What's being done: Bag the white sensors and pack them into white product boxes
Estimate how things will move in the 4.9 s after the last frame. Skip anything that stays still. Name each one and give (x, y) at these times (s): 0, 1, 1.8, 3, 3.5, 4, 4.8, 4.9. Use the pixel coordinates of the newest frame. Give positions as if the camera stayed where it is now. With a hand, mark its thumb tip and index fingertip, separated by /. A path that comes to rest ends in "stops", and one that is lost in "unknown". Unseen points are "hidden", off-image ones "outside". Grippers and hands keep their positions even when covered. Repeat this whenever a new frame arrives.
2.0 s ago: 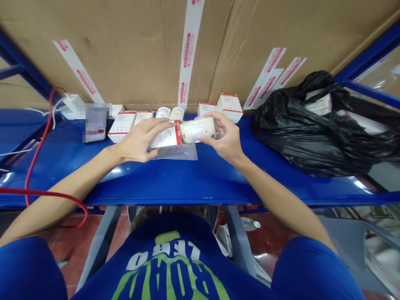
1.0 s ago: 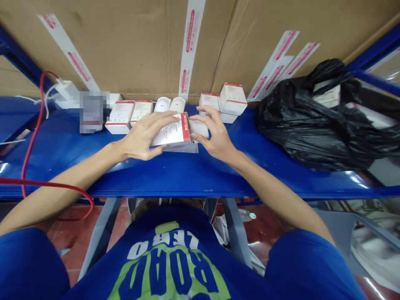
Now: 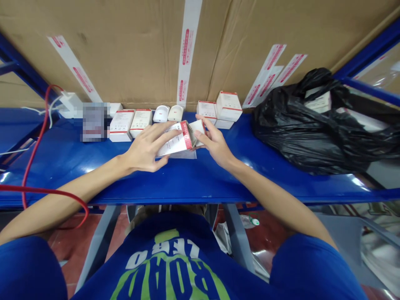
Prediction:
white product box with red trim: (174, 139) (178, 141) (196, 144) (208, 102) stops
off-white sensor: (176, 113) (176, 113) (176, 113) (176, 113) (175, 121) (178, 126) (201, 129) (199, 130)
left hand: (166, 154)/(180, 131) (169, 156)/(184, 134) (175, 150)/(179, 144) (177, 153)/(173, 148) (174, 149)/(173, 151) (175, 149)/(175, 152) (184, 149)/(182, 148) (183, 147)/(182, 149)
right hand: (191, 132)/(187, 114) (184, 138)/(179, 117) (196, 124)/(195, 118) (189, 114)/(183, 103) (182, 125)/(173, 124) (176, 134)/(169, 122) (196, 137)/(195, 120) (195, 137)/(195, 121)

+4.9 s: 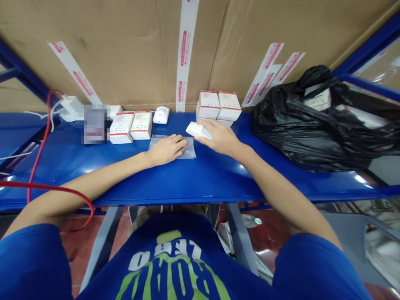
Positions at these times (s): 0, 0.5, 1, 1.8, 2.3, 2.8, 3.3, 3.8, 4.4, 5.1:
off-white sensor: (199, 131) (211, 134) (197, 140) (191, 135) (184, 143) (188, 136) (184, 140) (178, 139) (183, 136) (174, 132)
clear plastic bag: (174, 148) (175, 146) (170, 144) (168, 139) (159, 142) (170, 137) (167, 141) (167, 139) (186, 135) (184, 128)
left hand: (184, 148)/(183, 150) (176, 144)/(177, 148) (180, 142)/(180, 146) (185, 147)/(180, 131) (190, 153)/(190, 134) (188, 147)/(187, 125) (188, 149)/(186, 131) (186, 145)/(191, 130) (184, 146)/(187, 124) (172, 146)/(170, 122)
right hand: (196, 137)/(196, 122) (205, 141)/(206, 131) (192, 150)/(189, 130) (198, 127)/(194, 135) (184, 138)/(186, 143) (191, 130)/(192, 137) (189, 136)/(186, 134) (188, 138)/(192, 141) (199, 126)/(206, 132) (208, 120)/(210, 122)

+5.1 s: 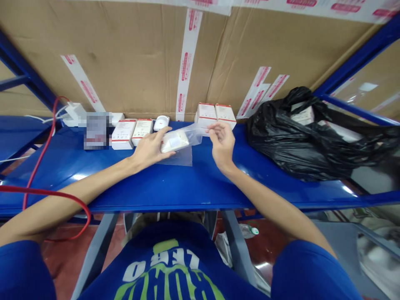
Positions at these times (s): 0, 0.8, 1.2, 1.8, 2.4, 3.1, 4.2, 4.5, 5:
off-white sensor: (174, 141) (185, 142) (185, 145) (200, 133) (196, 144) hidden hidden hidden hidden
clear plastic bag: (184, 137) (184, 142) (184, 145) (199, 132) (197, 144) hidden hidden hidden hidden
white product box with red trim: (124, 134) (124, 134) (140, 140) (164, 149) (163, 143) (167, 143) (176, 149) (189, 148) (187, 151)
left hand: (172, 153)/(170, 131) (143, 121)/(133, 110) unknown
right hand: (206, 130)/(208, 132) (186, 148)/(189, 134) (187, 150)/(191, 136) (202, 138)/(208, 125) (197, 151)/(195, 134) (184, 155)/(174, 150) (181, 155)/(180, 131) (194, 134)/(193, 130) (179, 162)/(176, 142)

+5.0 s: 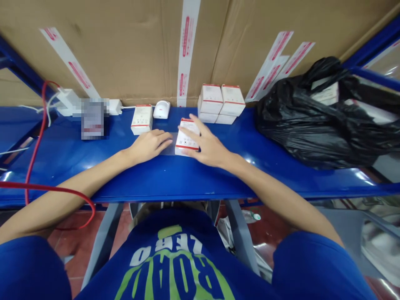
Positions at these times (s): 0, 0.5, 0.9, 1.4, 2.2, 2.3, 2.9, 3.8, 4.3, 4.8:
white product box with red trim: (188, 137) (184, 138) (187, 130) (220, 98) (236, 86) stops
white sensor: (161, 109) (161, 109) (161, 109) (161, 109) (161, 109) (159, 109) (172, 123) (204, 125) (199, 139) (195, 139)
left hand: (170, 141)/(170, 141) (166, 142)/(169, 139) (166, 143)/(172, 139) (172, 144)/(173, 140) (171, 147)/(178, 141) (171, 147)/(178, 142) (171, 152)/(176, 147) (178, 140)/(179, 144) (180, 138)/(181, 141) (188, 149)/(187, 135)
right hand: (180, 150)/(176, 128) (177, 158)/(172, 145) (180, 152)/(176, 140) (203, 121)/(203, 106) (180, 107)/(169, 105) (170, 115)/(154, 109) (175, 131)/(168, 119) (198, 133)/(198, 119) (194, 147)/(190, 133) (190, 151)/(185, 134)

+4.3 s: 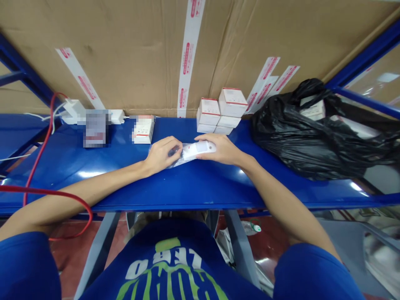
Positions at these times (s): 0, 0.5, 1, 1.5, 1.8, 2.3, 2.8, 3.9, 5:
white sensor: (199, 150) (195, 150) (184, 141) (176, 147) (175, 150) (179, 148) (179, 142) (191, 137) (197, 135)
clear plastic bag: (174, 157) (167, 152) (165, 146) (158, 149) (158, 150) (181, 148) (189, 139) (190, 136) (197, 134)
white product box with red trim: (144, 129) (144, 129) (144, 129) (144, 129) (144, 129) (144, 129) (144, 129) (141, 129) (166, 136)
left hand: (181, 148)/(181, 151) (188, 159)/(187, 146) (178, 155)/(174, 131) (181, 158)/(181, 136) (181, 157)/(185, 138) (179, 158)/(183, 133) (176, 155)/(174, 127) (169, 137)/(165, 120) (169, 150)/(171, 128)
right hand: (194, 157)/(190, 143) (190, 161)/(185, 145) (194, 141)/(192, 144) (186, 146)/(187, 148) (183, 151)/(187, 154) (194, 143)/(198, 148) (202, 131)/(206, 137) (190, 143)/(196, 130) (197, 136)/(196, 123)

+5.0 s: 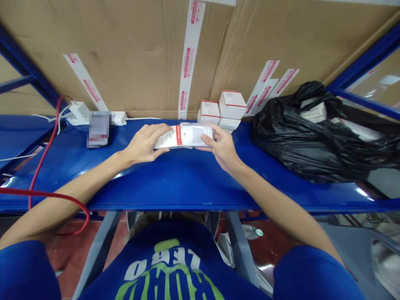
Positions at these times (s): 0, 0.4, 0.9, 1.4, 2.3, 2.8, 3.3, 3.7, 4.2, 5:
white product box with red trim: (166, 137) (172, 143) (169, 144) (170, 140) (174, 144) (175, 146) (176, 144) (171, 140) (172, 142) (173, 145)
left hand: (169, 151)/(171, 130) (175, 157)/(176, 134) (174, 157)/(174, 135) (173, 155)/(171, 133) (170, 153)/(178, 139) (170, 153)/(181, 142) (171, 154)/(178, 142) (162, 149)/(171, 137) (168, 150)/(176, 137) (175, 157)/(178, 137)
right hand: (196, 137)/(196, 125) (189, 144)/(182, 140) (177, 167)/(171, 159) (189, 142)/(183, 141) (185, 156)/(184, 158) (187, 156)/(187, 160) (185, 152)/(185, 156) (187, 151)/(180, 150) (185, 152)/(182, 154) (188, 154)/(184, 162)

